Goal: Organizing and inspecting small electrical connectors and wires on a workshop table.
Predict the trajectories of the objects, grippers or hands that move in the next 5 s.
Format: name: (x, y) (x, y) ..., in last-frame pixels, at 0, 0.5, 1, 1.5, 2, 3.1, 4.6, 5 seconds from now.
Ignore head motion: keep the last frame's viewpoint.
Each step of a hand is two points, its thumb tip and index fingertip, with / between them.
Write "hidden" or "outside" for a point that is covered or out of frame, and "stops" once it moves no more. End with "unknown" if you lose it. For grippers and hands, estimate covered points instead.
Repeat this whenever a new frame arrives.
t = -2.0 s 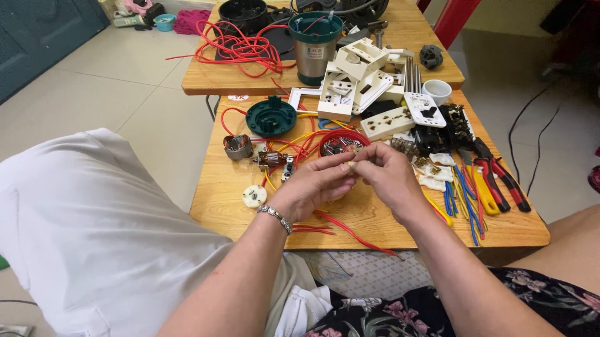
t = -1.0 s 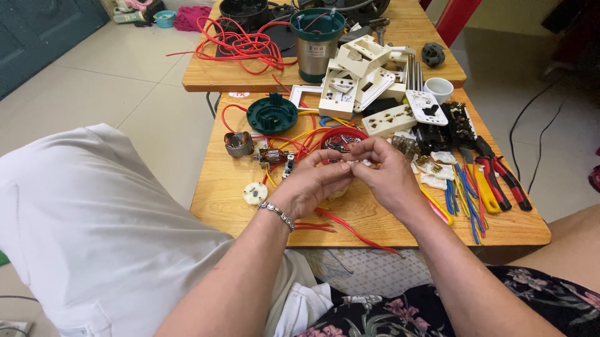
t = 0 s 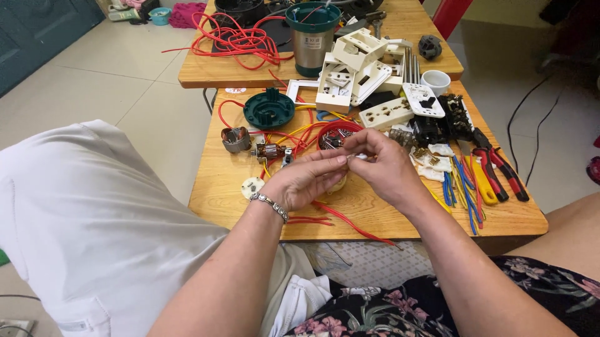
small wad of white tissue: (361, 156) (362, 158) (359, 158) (359, 160) (361, 160) (360, 160) (354, 174) (349, 175)
left hand: (347, 158)/(344, 152) (344, 151)/(344, 152) (344, 158)/(342, 152) (343, 158)/(342, 156) (345, 162)/(345, 151) (344, 158)/(342, 155) (348, 170)/(344, 145) (342, 169)/(338, 146)
right hand: (350, 164)/(345, 146) (352, 165)/(344, 149) (351, 164)/(345, 147) (347, 167)/(341, 152) (351, 166)/(344, 151) (349, 168)/(339, 151) (350, 165)/(349, 165) (345, 169)/(344, 169)

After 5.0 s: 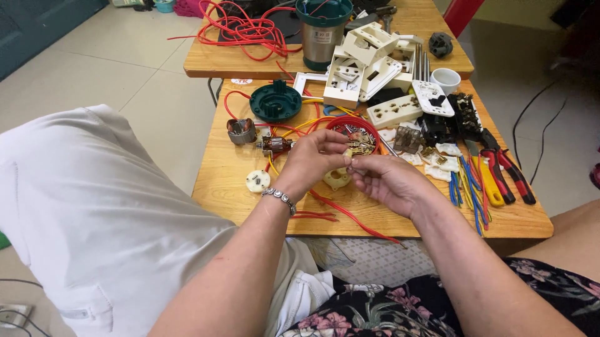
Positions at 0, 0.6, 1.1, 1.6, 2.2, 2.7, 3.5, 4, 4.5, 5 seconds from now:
small cream plastic gear: (348, 154) (303, 141) (266, 130) stops
small cream plastic gear: hidden (312, 159) (312, 159) (324, 158) (339, 157) (344, 148) (355, 142) stops
small wad of white tissue: (356, 168) (360, 159) (359, 155) (360, 155) (364, 153) (365, 153) (378, 142) (376, 142) (375, 142) (371, 143)
left hand: (349, 162)/(345, 139) (299, 157)/(299, 149) (303, 155)/(310, 141) (337, 173)/(341, 163) (339, 168)/(333, 156) (343, 157)/(346, 144) (350, 134)/(353, 144) (356, 138)/(355, 141) (358, 142)/(358, 137) (354, 137)/(354, 138)
right hand: (352, 162)/(351, 162) (361, 156)/(360, 156) (361, 154)/(360, 154) (362, 155)/(362, 154) (363, 152)/(364, 150) (363, 149)/(364, 148) (364, 145)/(365, 137) (360, 145)/(363, 137) (365, 143)/(368, 135) (365, 148)/(362, 137)

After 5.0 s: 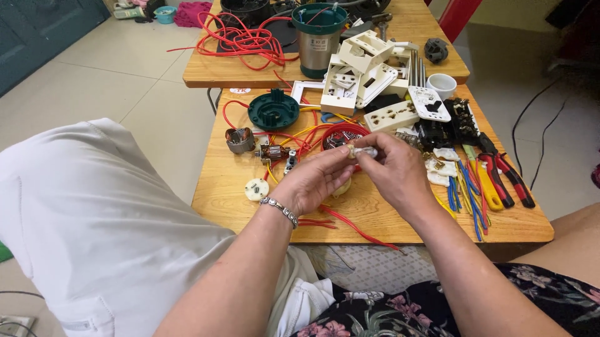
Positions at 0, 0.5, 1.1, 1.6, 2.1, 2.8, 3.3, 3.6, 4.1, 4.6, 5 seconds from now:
small cream plastic gear: (352, 151) (352, 156) (350, 158) stops
small wad of white tissue: (367, 152) (367, 155) (358, 158) (356, 158) (358, 159) (361, 159) (357, 159) (357, 161) (357, 164) (355, 162) (354, 160)
left hand: (350, 146)/(350, 147) (349, 148)/(351, 141) (351, 152)/(349, 141) (347, 154)/(343, 149) (349, 156)/(344, 144) (346, 156)/(340, 149) (350, 160)/(343, 146) (354, 162)/(345, 146) (354, 166)/(345, 155) (352, 169)/(349, 149) (348, 155)/(341, 146)
right hand: (361, 157)/(358, 146) (358, 158)/(360, 151) (357, 163)/(357, 159) (354, 160)/(354, 153) (356, 169)/(354, 156) (352, 167)/(353, 157) (357, 168)/(357, 163) (351, 166)/(352, 164) (352, 170)/(354, 164) (351, 169)/(354, 168) (346, 166)/(349, 157)

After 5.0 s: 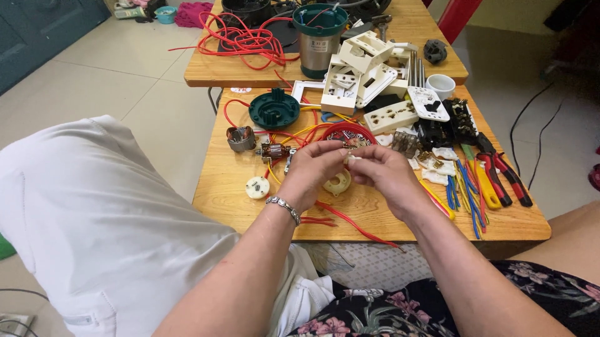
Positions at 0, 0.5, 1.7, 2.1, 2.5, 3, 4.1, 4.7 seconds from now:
left hand: (349, 153)/(341, 145) (350, 154)/(342, 144) (347, 155)/(343, 144) (354, 164)/(349, 150) (351, 159)/(349, 155) (346, 151)/(347, 153) (346, 161)/(345, 153) (354, 166)/(342, 148)

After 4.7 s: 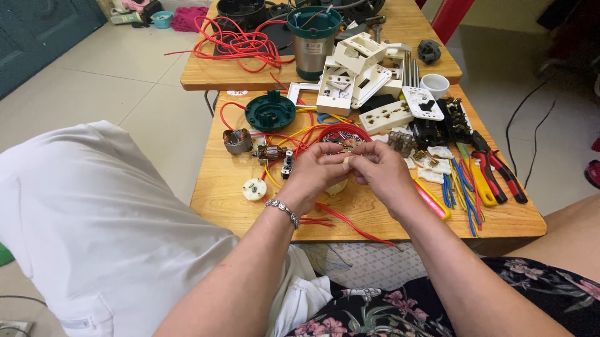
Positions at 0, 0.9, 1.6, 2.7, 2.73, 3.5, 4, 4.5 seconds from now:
left hand: (352, 166)/(340, 148) (343, 145)/(345, 158) (349, 158)/(351, 146) (345, 153)/(345, 154) (345, 153)/(345, 153) (340, 150)/(343, 148) (344, 147)/(344, 146) (348, 152)/(349, 141)
right hand: (350, 161)/(352, 155) (350, 160)/(347, 152) (356, 163)/(348, 148) (350, 163)/(343, 147) stops

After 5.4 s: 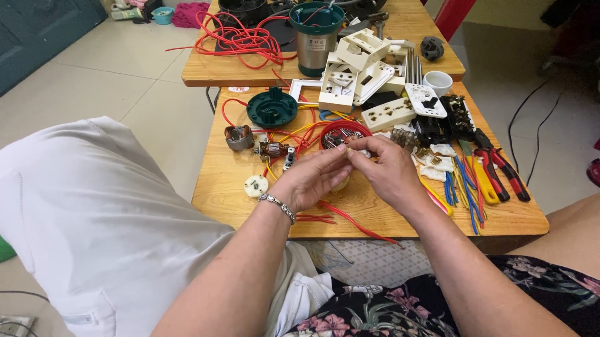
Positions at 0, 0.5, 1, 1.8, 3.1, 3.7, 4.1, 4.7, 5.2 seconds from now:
small cream plastic gear: (347, 151) (346, 156) (349, 157) (343, 150) (352, 151) (354, 156) (350, 156) (345, 160) (343, 162)
left hand: (345, 144)/(344, 151) (342, 145)/(338, 153) (347, 152)/(342, 150) (339, 145)/(340, 141) (351, 158)/(348, 143) (357, 163)/(354, 145) (351, 162)/(349, 150) (346, 154)/(347, 150) (343, 149)/(342, 157)
right hand: (351, 155)/(348, 146) (350, 161)/(348, 149) (355, 160)/(353, 152) (360, 151)/(363, 143) (353, 155)/(356, 145) (358, 157)/(360, 155) (355, 160)/(356, 157) (351, 163)/(349, 158) (349, 166)/(347, 161)

